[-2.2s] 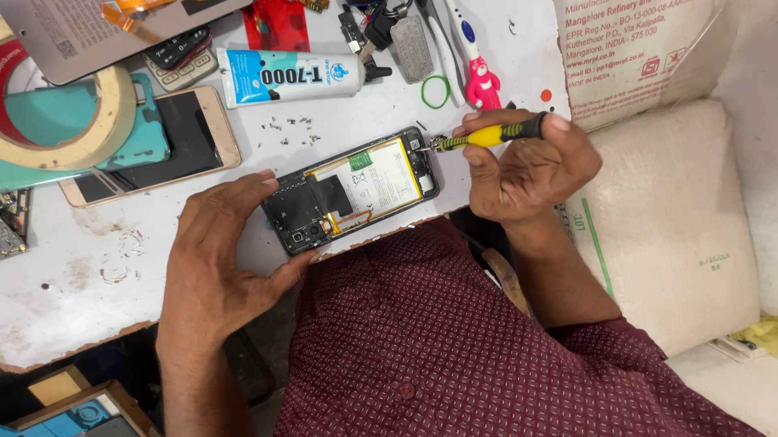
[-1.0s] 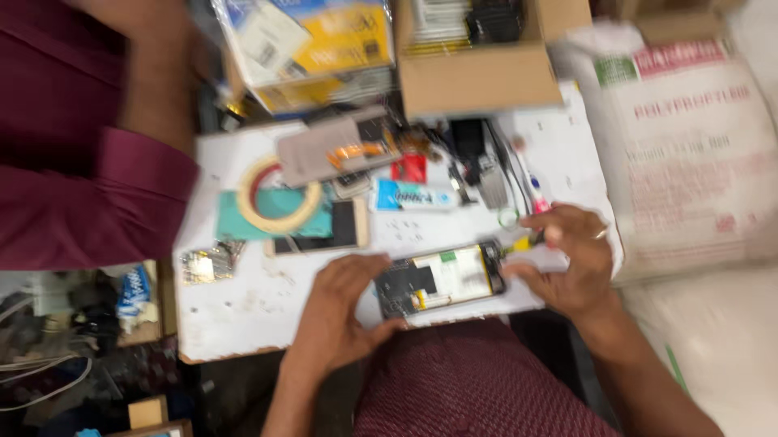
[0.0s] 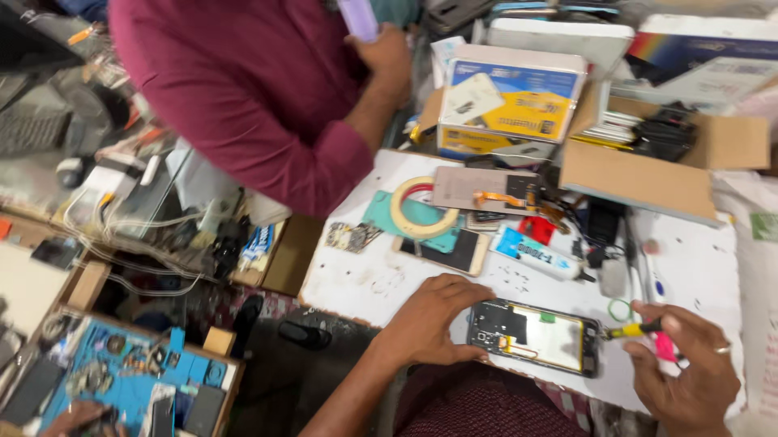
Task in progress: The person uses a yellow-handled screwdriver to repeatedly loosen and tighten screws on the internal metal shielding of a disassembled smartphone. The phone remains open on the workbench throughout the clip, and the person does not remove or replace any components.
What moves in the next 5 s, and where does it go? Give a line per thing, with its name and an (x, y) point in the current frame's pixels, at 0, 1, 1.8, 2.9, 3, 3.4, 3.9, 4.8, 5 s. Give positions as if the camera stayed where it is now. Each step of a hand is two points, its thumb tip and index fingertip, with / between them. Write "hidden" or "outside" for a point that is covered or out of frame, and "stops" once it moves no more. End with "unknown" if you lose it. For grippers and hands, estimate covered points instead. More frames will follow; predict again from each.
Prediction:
yellow and black screwdriver: (632, 330) (553, 281) (599, 285) (603, 330) (603, 330) (612, 326) (692, 370) (647, 353) (651, 344)
left hand: (479, 355)/(490, 294) (471, 344)/(469, 285) (527, 317)/(522, 304) (523, 315)/(516, 308) (525, 315)/(518, 309) (532, 325)/(531, 300) (488, 365)/(500, 295) stops
right hand: (628, 333)/(669, 323) (540, 282)/(591, 270) (602, 287)/(633, 274) (579, 335)/(660, 342) (577, 334)/(656, 343) (587, 335)/(678, 337) (674, 371)/(760, 387) (620, 368)/(677, 354) (618, 364)/(682, 347)

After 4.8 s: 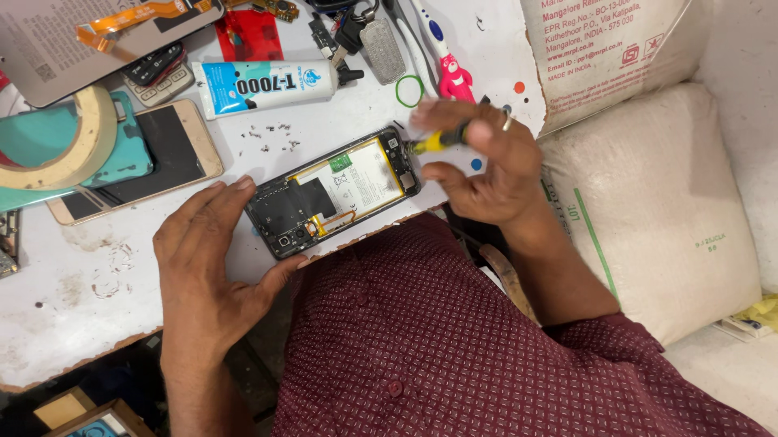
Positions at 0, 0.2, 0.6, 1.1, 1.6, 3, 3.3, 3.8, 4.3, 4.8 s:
yellow and black screwdriver: (438, 142) (435, 131) (442, 139) (437, 144) (504, 87) (295, 117) (268, 124) (263, 124) (311, 124) (320, 117)
left hand: (303, 264)/(247, 187) (300, 264)/(246, 186) (296, 268)/(240, 189) (294, 269)/(232, 190) (291, 271)/(231, 195) (292, 276)/(245, 213) (290, 280)/(246, 216) (282, 263)/(227, 217) (272, 197)/(247, 185) (243, 187)/(243, 175)
right hand: (424, 174)/(464, 129) (419, 172)/(462, 121) (414, 181)/(456, 115) (419, 184)/(455, 126) (486, 103)/(597, 50) (296, 131)/(322, 71) (270, 138)/(284, 81) (262, 140)/(275, 87) (316, 138)/(366, 65) (314, 129)/(371, 64)

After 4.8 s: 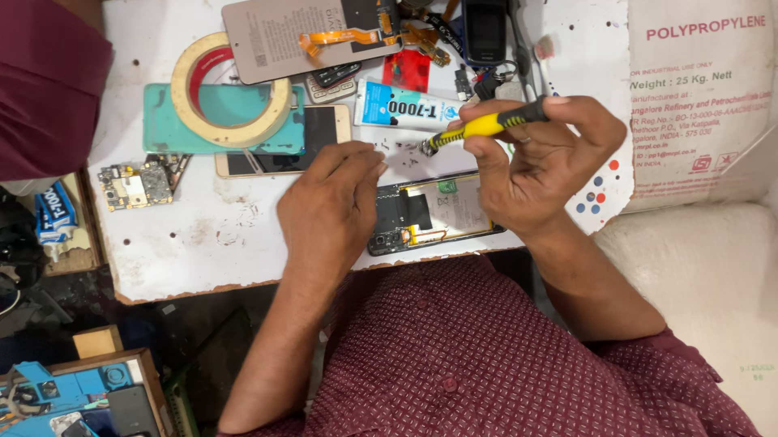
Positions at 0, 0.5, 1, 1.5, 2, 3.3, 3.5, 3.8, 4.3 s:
yellow and black screwdriver: (484, 126) (493, 132) (469, 145) (469, 147) (507, 127) (489, 185) (490, 184) (484, 186) (445, 231)
left hand: (375, 171)/(378, 162) (356, 167)/(365, 148) (331, 182)/(316, 167) (367, 200)/(349, 178) (422, 197)/(416, 186) (411, 196)/(407, 190) (409, 196)/(406, 189) (410, 199)/(407, 191) (392, 262)/(367, 176)
right hand: (469, 135)/(547, 96) (482, 142)/(543, 114) (458, 162)/(513, 129) (463, 159)/(517, 121) (501, 135)/(561, 99) (473, 204)/(555, 175) (474, 204)/(553, 173) (470, 202)/(541, 171) (439, 249)/(467, 214)

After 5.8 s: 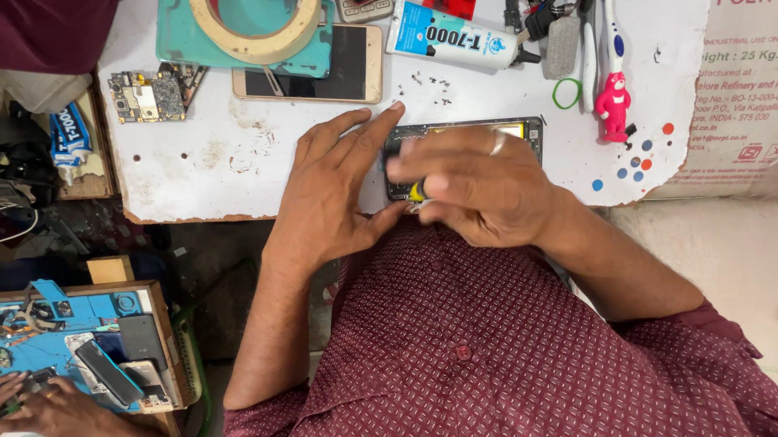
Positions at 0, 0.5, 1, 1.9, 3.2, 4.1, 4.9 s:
yellow and black screwdriver: (421, 191) (420, 192) (624, 53) (566, 23) (482, 15) (430, 20) (505, 70)
left hand: (401, 211)/(394, 104) (403, 211)/(391, 104) (401, 216)/(379, 110) (263, 146)/(278, 172) (318, 135)/(310, 151) (331, 133)/(316, 134) (411, 121)/(402, 106)
right hand: (416, 220)/(423, 175) (406, 221)/(417, 175) (556, 97)/(671, 18) (542, 34)/outside (461, 31)/outside (410, 42)/outside (488, 93)/(583, 23)

